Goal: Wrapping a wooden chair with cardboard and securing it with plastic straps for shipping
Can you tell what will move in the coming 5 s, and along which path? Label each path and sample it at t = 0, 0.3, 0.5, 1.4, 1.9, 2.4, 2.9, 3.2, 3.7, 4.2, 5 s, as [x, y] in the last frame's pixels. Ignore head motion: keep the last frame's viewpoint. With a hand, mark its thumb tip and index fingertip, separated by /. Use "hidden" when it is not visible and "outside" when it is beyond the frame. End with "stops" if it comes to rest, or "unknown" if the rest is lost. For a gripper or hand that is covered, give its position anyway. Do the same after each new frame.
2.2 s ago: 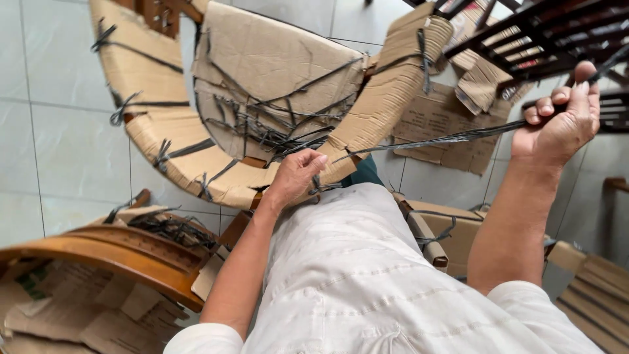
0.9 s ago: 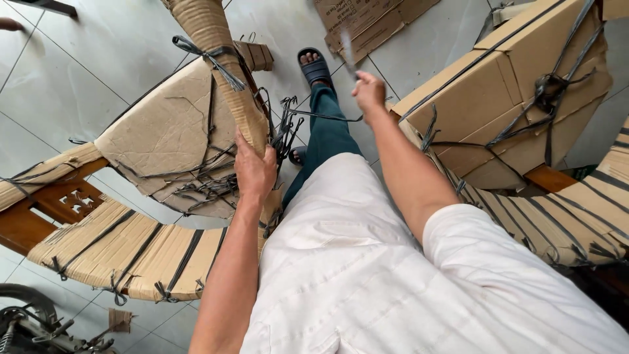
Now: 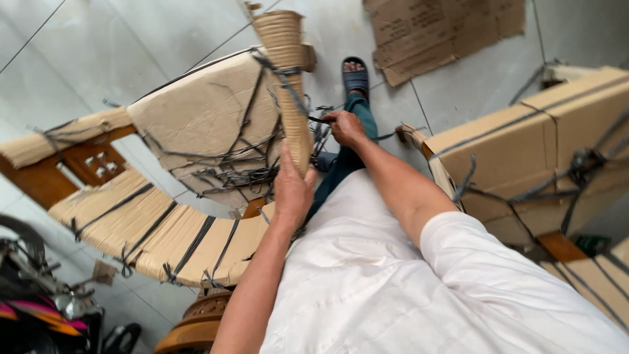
black plastic strap: [316, 119] [326, 109] [351, 118] [350, 116] [333, 142] [317, 167] [294, 169] [291, 159] [301, 151] [291, 151] [293, 157]
left hand: [310, 169]/[284, 141] [304, 158]/[281, 137] [275, 141]/[287, 139] [260, 131]/[274, 129] [243, 158]/[259, 154] [276, 159]/[289, 159] [299, 158]/[308, 153] [294, 154]/[300, 163] [296, 149]/[302, 139] [300, 144]/[307, 149] [284, 148]/[277, 137]
right hand: [332, 121]/[321, 117] [326, 126]/[323, 121] [325, 130]/[320, 124] [319, 127]/[318, 122] [356, 143]/[354, 149] [336, 167]/[345, 171] [286, 171]/[291, 170] [289, 163]/[278, 155] [312, 144]/[316, 151] [297, 170]/[275, 154] [299, 158]/[296, 158]

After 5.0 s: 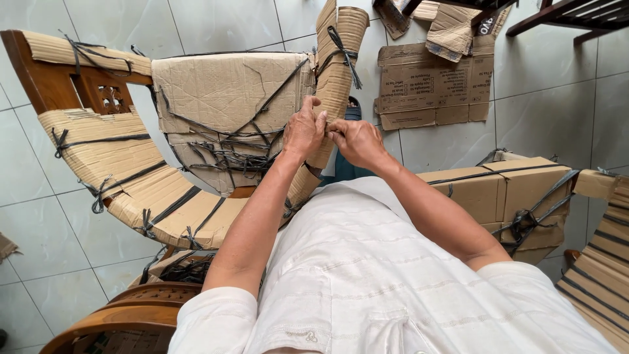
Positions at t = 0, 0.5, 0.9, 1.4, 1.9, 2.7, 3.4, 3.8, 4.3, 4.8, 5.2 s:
black plastic strap: [327, 126] [329, 128] [328, 125] [334, 123] [347, 123] [330, 117] [329, 111] [326, 113] [327, 116] [330, 123] [329, 122]
left hand: [323, 114]/[318, 105] [334, 139]/[325, 133] [328, 132]/[325, 134] [315, 133]/[314, 136] [335, 115]/[335, 117] [336, 123]/[337, 122] [327, 117]/[315, 100] [328, 126]/[321, 101] [322, 128]/[318, 105] [325, 126]/[325, 126] [326, 128]/[330, 122]
right hand: [333, 127]/[328, 128] [332, 127]/[328, 135] [334, 120]/[330, 127] [361, 117]/[362, 122] [365, 121]/[367, 130] [341, 112]/[336, 115] [337, 113]/[337, 118] [336, 115]/[331, 114] [333, 122]/[331, 123] stops

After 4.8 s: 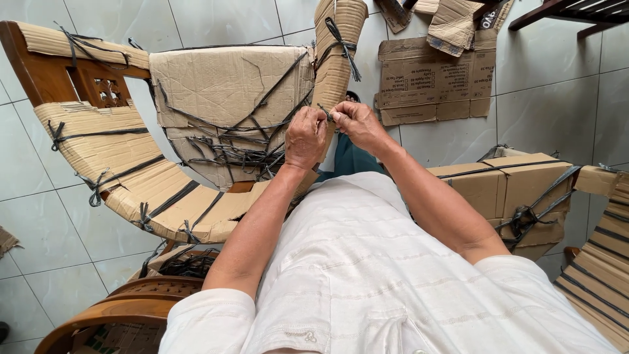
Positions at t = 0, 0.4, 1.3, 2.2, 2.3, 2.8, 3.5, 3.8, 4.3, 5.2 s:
left hand: [323, 119]/[323, 119] [324, 121]/[328, 114] [323, 118]/[328, 117] [323, 121]/[325, 119] [323, 122]/[325, 120] [323, 123]/[326, 117] [314, 110]/[321, 113] [327, 112]/[332, 112] [332, 120]/[337, 115] [323, 110]/[317, 98]
right hand: [334, 110]/[330, 117] [334, 110]/[330, 119] [330, 109]/[326, 115] [341, 113]/[338, 113] [343, 115]/[339, 112] [338, 115]/[337, 117] [350, 117]/[350, 120] [351, 115]/[352, 119] [333, 108]/[335, 112] [331, 114]/[328, 108]

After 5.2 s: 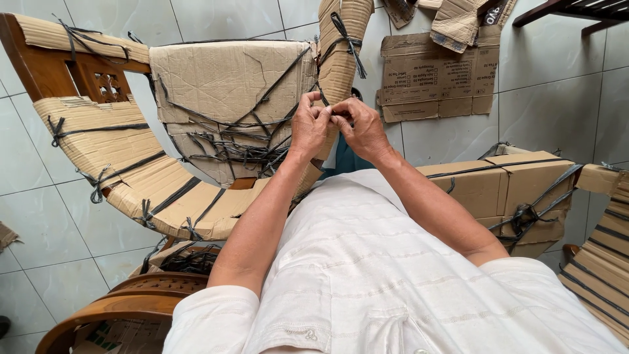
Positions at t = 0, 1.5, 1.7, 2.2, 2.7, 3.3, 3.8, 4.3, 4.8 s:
black plastic strap: [327, 106] [332, 115] [332, 115] [332, 112] [333, 114] [331, 117] [331, 114] [335, 112] [338, 118]
left hand: [327, 109]/[322, 96] [331, 124]/[331, 119] [333, 125]/[329, 118] [332, 122]/[331, 119] [327, 123]/[327, 121] [325, 124]/[325, 122] [324, 124]/[324, 120] [335, 122]/[326, 121] [330, 124]/[326, 126]
right hand: [336, 112]/[333, 106] [338, 114]/[334, 120] [336, 115]/[334, 121] [337, 115]/[334, 118] [349, 113]/[347, 104] [348, 116]/[347, 108] [347, 114]/[347, 106] [348, 109]/[347, 102] [351, 111]/[351, 102]

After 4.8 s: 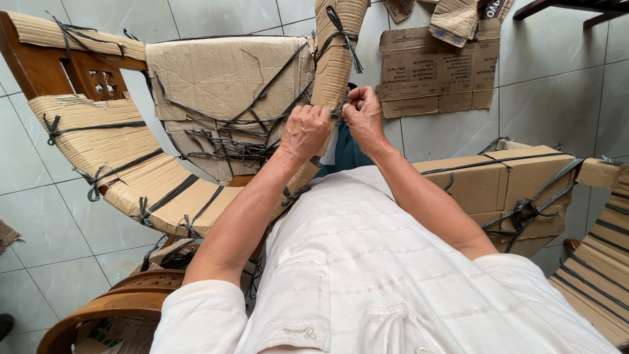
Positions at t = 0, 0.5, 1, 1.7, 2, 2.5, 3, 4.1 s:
black plastic strap: [336, 114] [335, 116] [339, 113] [327, 100] stops
left hand: [326, 120]/[322, 122] [332, 124]/[320, 118] [328, 119]/[325, 116] [269, 189]/[258, 186] [272, 196]/[264, 193] [252, 188]/[250, 191] [250, 192]/[243, 193] [230, 199]/[228, 200]
right hand: [347, 107]/[348, 98] [349, 112]/[351, 103] [350, 112]/[354, 102] [370, 133]/[370, 128] [340, 135]/[336, 129] [277, 146]/[268, 142] [251, 138]/[250, 136] [216, 145]/[210, 141]

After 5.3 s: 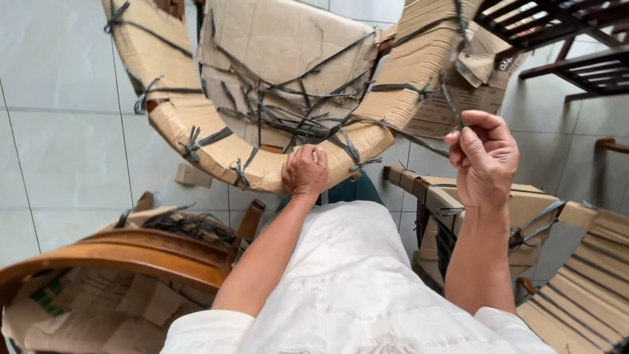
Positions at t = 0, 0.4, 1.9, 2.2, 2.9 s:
black plastic strap: [418, 141] [440, 163] [469, 200] [482, 197] [498, 194]
left hand: [319, 151]/[318, 155] [378, 168]/[377, 163] [297, 142]/[292, 138] [302, 142]/[296, 139] [372, 132]/[368, 120]
right hand: [463, 129]/[465, 119] [493, 185]/[496, 172] [619, 213]/outside unknown

